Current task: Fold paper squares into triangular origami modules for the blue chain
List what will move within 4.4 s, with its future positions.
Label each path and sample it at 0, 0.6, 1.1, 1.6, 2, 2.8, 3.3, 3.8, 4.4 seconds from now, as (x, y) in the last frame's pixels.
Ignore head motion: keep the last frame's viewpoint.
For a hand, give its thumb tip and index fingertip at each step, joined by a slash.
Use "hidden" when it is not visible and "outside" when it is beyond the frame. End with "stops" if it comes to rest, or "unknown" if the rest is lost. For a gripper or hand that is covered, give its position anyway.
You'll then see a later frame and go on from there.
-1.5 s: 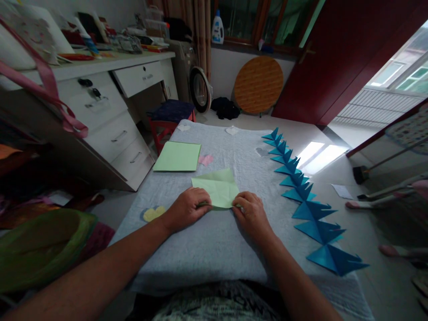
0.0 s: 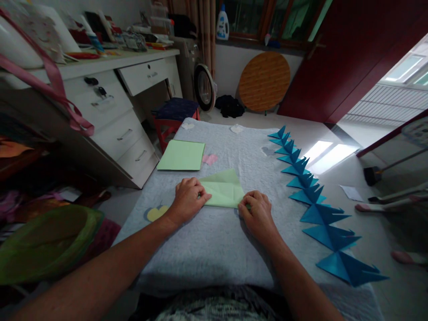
left hand: (210, 195)/(204, 199) (209, 192)/(205, 198) (209, 192)/(204, 198) (209, 192)/(208, 189) (211, 197)/(215, 202) (226, 230)/(229, 204) (226, 235)/(233, 209) (226, 235)/(233, 208) (228, 239)/(233, 209)

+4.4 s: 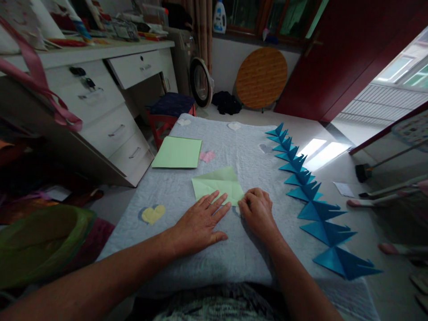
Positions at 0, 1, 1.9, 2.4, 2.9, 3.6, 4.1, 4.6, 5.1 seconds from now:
right hand: (242, 201)/(242, 207) (243, 200)/(243, 205) (246, 206)/(245, 206) (246, 203)/(244, 207) (246, 200)/(244, 206) (260, 201)/(254, 195) (238, 203)/(232, 208) (219, 219)/(215, 203) (232, 224)/(233, 206)

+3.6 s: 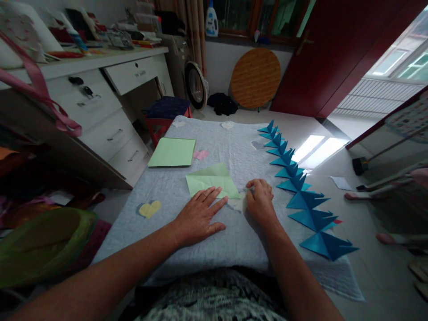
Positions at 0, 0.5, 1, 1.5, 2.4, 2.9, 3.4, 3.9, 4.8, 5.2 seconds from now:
left hand: (224, 227)/(228, 200) (225, 227)/(226, 197) (201, 226)/(199, 199) (198, 224)/(194, 199) (191, 179)/(201, 172) (193, 183)/(199, 175) (200, 210)/(203, 172) (195, 191)/(204, 190) (198, 200)/(204, 199) (204, 197)/(202, 201)
right hand: (250, 194)/(245, 189) (229, 196)/(224, 201) (211, 211)/(208, 197) (224, 216)/(225, 199) (220, 196)/(213, 186) (230, 191)/(223, 191) (236, 186)/(234, 185) (234, 193)/(223, 179) (228, 192)/(223, 193) (232, 192)/(228, 192)

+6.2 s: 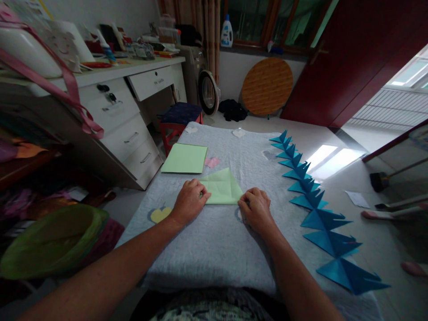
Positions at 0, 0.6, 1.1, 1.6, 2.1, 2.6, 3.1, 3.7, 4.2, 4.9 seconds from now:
left hand: (209, 193)/(206, 197) (208, 191)/(205, 196) (209, 191)/(206, 196) (211, 193)/(214, 194) (225, 228)/(228, 202) (226, 230)/(230, 204) stops
right hand: (241, 201)/(241, 204) (241, 201)/(241, 205) (241, 201)/(241, 205) (242, 201)/(241, 206) (242, 199)/(241, 204) (241, 199)/(241, 204) (241, 199)/(241, 203) (241, 198)/(242, 203) (252, 194)/(249, 198) (247, 200)/(246, 204)

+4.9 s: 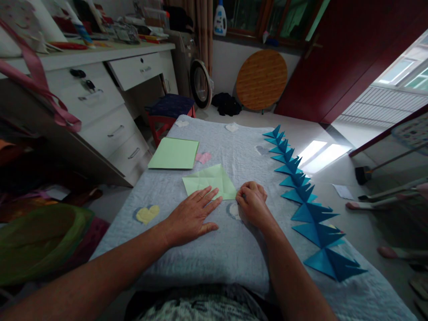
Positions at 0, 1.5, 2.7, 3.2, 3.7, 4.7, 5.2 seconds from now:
left hand: (218, 228)/(221, 201) (215, 227)/(219, 200) (193, 228)/(192, 205) (193, 176)/(198, 170) (196, 182)/(200, 172) (194, 182)/(196, 169) (191, 178)/(192, 168)
right hand: (239, 196)/(237, 199) (223, 203)/(214, 205) (245, 210)/(245, 205) (228, 199)/(222, 196) (239, 194)/(231, 197) (237, 198)/(228, 197) (233, 206)/(226, 184)

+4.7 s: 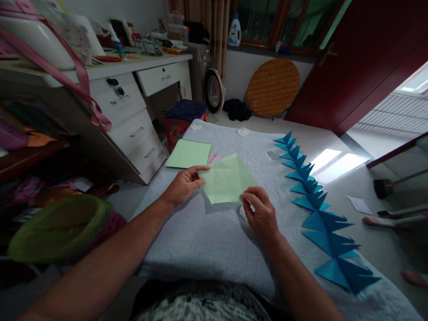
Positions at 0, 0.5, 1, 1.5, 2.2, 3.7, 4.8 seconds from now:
creased light green paper square: (225, 179) (222, 180) (222, 183) (231, 186) stops
left hand: (208, 181)/(210, 169) (205, 178)/(207, 168) (211, 186)/(212, 170) (209, 195)/(217, 186) (213, 201)/(219, 199) (209, 194)/(204, 197) (225, 238)/(225, 204)
right hand: (248, 199)/(239, 198) (243, 207)/(238, 185) (241, 204)/(229, 199) (235, 208)/(224, 202) (233, 211)/(223, 203) (241, 197)/(241, 201) (241, 197)/(241, 201)

